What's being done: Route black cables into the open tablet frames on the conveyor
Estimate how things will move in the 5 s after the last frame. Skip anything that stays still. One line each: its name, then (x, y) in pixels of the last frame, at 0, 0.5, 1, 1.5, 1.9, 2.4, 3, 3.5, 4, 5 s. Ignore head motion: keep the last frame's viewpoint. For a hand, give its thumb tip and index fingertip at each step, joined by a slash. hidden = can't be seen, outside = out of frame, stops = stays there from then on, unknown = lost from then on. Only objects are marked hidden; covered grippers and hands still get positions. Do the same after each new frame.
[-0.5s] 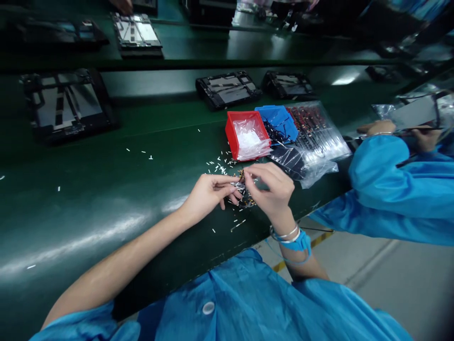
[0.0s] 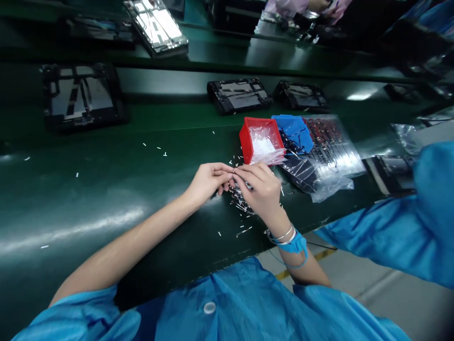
open tablet frame on black tray: (240, 96) (240, 96) (240, 96) (231, 91) (211, 120) (187, 212) (183, 209) (181, 207) stops
small black cable piece: (233, 171) (271, 139) (250, 161) (252, 164) (268, 159) (198, 201) (169, 200) (168, 194) (170, 193) (189, 174)
left hand: (233, 177)/(236, 175) (233, 174)/(234, 177) (220, 140)/(219, 139) (218, 84)/(214, 84) (192, 133)/(189, 132) (213, 306)/(224, 280) (158, 238)/(161, 220) (160, 234)/(162, 218) (166, 236)/(169, 214) (173, 210)/(176, 193)
right hand: (237, 175)/(232, 175) (268, 148)/(261, 145) (254, 163)/(246, 163) (258, 168)/(251, 163) (269, 160)/(267, 157) (197, 202)/(202, 193) (170, 199)/(167, 195) (168, 195)/(171, 195) (171, 193)/(173, 193) (190, 178)/(188, 172)

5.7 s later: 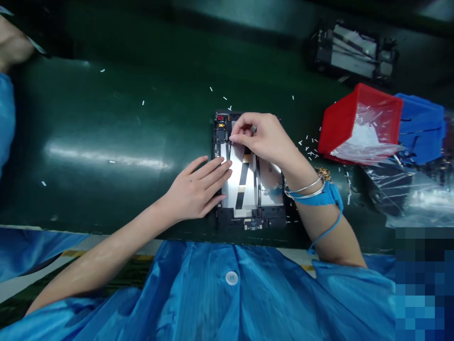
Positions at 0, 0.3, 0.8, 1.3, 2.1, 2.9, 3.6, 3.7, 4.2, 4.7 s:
open tablet frame on black tray: (248, 171) (245, 169) (251, 172) (261, 145) outside hidden hidden hidden hidden hidden
small black cable piece: hidden hidden hidden (388, 192) (368, 189) (308, 164) (319, 154) (310, 156) (311, 152) (350, 136)
left hand: (226, 195)/(234, 173) (226, 195)/(233, 173) (227, 174)/(235, 156) (242, 195)/(262, 180) (209, 38)/(194, 20) (299, 169)/(296, 184) (309, 163)/(319, 169) (308, 163)/(317, 172) (308, 159)/(313, 166) (305, 160)/(314, 155)
right hand: (229, 138)/(232, 140) (230, 138)/(230, 140) (262, 138)/(259, 136) (391, 193)/(382, 190) (368, 191)/(366, 193) (319, 163)/(310, 168) (333, 153)/(318, 156) (321, 157)/(308, 161) (329, 152)/(315, 155) (364, 140)/(343, 138)

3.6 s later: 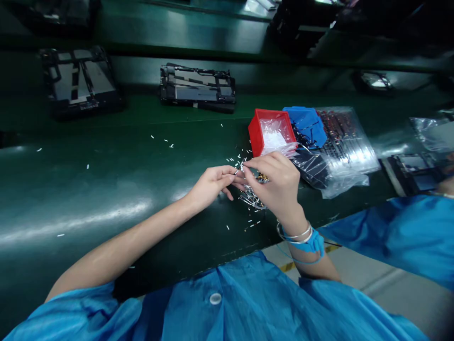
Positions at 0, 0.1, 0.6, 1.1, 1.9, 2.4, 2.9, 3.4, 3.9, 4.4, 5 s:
open tablet frame on black tray: (198, 86) (198, 86) (198, 86) (198, 86) (198, 86) (184, 96) (173, 105) (179, 199) (183, 195) stops
small black cable piece: (240, 169) (235, 172) (234, 169) (255, 149) (255, 138) (256, 145) (259, 154) (184, 197) (160, 189) (162, 184) (164, 183)
left hand: (236, 177)/(246, 178) (236, 176)/(246, 181) (235, 174)/(242, 177) (234, 175)/(243, 168) (233, 176)/(242, 170) unknown
right hand: (245, 166)/(240, 170) (239, 171)/(236, 175) (241, 167)/(237, 170) (262, 151)/(252, 151) (261, 153)/(251, 141) (260, 154)/(254, 145) (262, 155)/(260, 158) (181, 199)/(188, 191) (160, 189)/(161, 188) (162, 184)/(167, 184) (167, 183)/(168, 185)

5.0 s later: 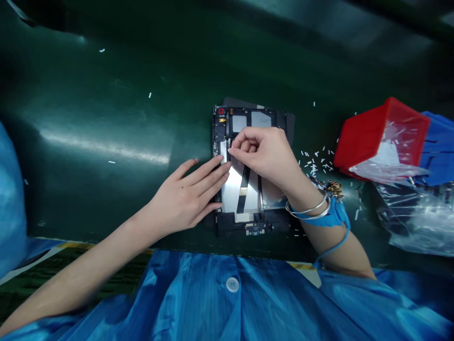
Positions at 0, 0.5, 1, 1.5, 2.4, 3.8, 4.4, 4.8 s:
open tablet frame on black tray: (250, 170) (249, 170) (250, 164) outside hidden hidden hidden hidden
left hand: (223, 201)/(230, 175) (228, 181)/(233, 158) (247, 224)/(274, 213) (266, 47)/(260, 24) (303, 255)/(318, 237) (301, 262)/(319, 240) (296, 261)/(319, 238) (297, 262)/(317, 238)
right hand: (231, 151)/(233, 154) (261, 139)/(261, 135) (317, 191)/(313, 192) (383, 240)/(371, 237) (361, 234)/(353, 230) (340, 234)/(336, 234) (331, 237)/(330, 232) (330, 242)/(328, 230)

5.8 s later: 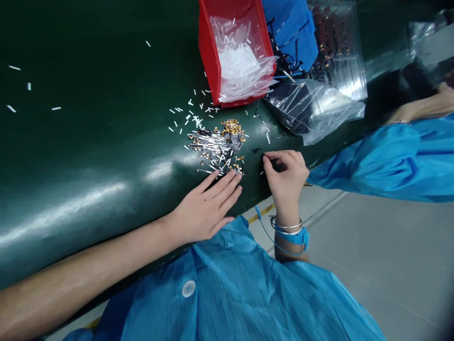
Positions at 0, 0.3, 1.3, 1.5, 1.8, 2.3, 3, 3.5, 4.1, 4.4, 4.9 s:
left hand: (235, 218)/(240, 188) (243, 207)/(246, 176) (245, 204)/(249, 174) (244, 205)/(251, 176) (244, 205)/(251, 177) (245, 204)/(251, 181) (241, 194)/(240, 173) (241, 194)/(240, 172) (240, 192)/(240, 172) (236, 191)/(239, 173) (235, 196)/(238, 186)
right hand: (266, 156)/(263, 157) (266, 155)/(263, 158) (255, 171)/(245, 164) (256, 172)/(247, 164) (257, 172)/(248, 164) (268, 153)/(262, 151) (260, 155)/(257, 156) (244, 164)/(238, 160) (245, 170)/(234, 161) (257, 165)/(249, 160) (258, 155)/(253, 157)

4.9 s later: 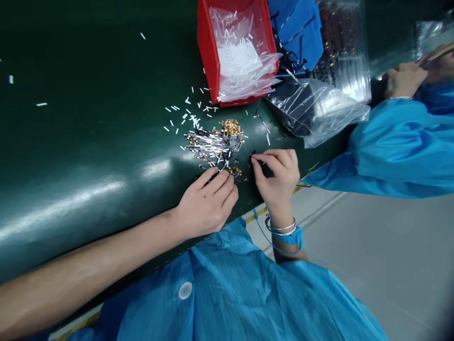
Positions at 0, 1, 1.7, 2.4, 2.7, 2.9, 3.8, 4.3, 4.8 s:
small black cable piece: hidden hidden hidden hidden (246, 181) (240, 182) (198, 177) (170, 148) (137, 129)
left hand: (232, 199)/(235, 188) (233, 199)/(236, 189) (233, 198)/(236, 184) (232, 196)/(235, 187) (223, 178)/(235, 177) (211, 170)/(224, 171) (194, 179)/(194, 191) (164, 161)/(177, 162) (140, 137)/(154, 91)
right hand: (257, 156)/(252, 158) (255, 154)/(254, 156) (239, 168)/(235, 169) (259, 173)/(248, 167) (252, 182)/(248, 184) (243, 181)/(239, 185) (203, 176)/(208, 182) (184, 127)/(177, 140) (132, 134)/(129, 139)

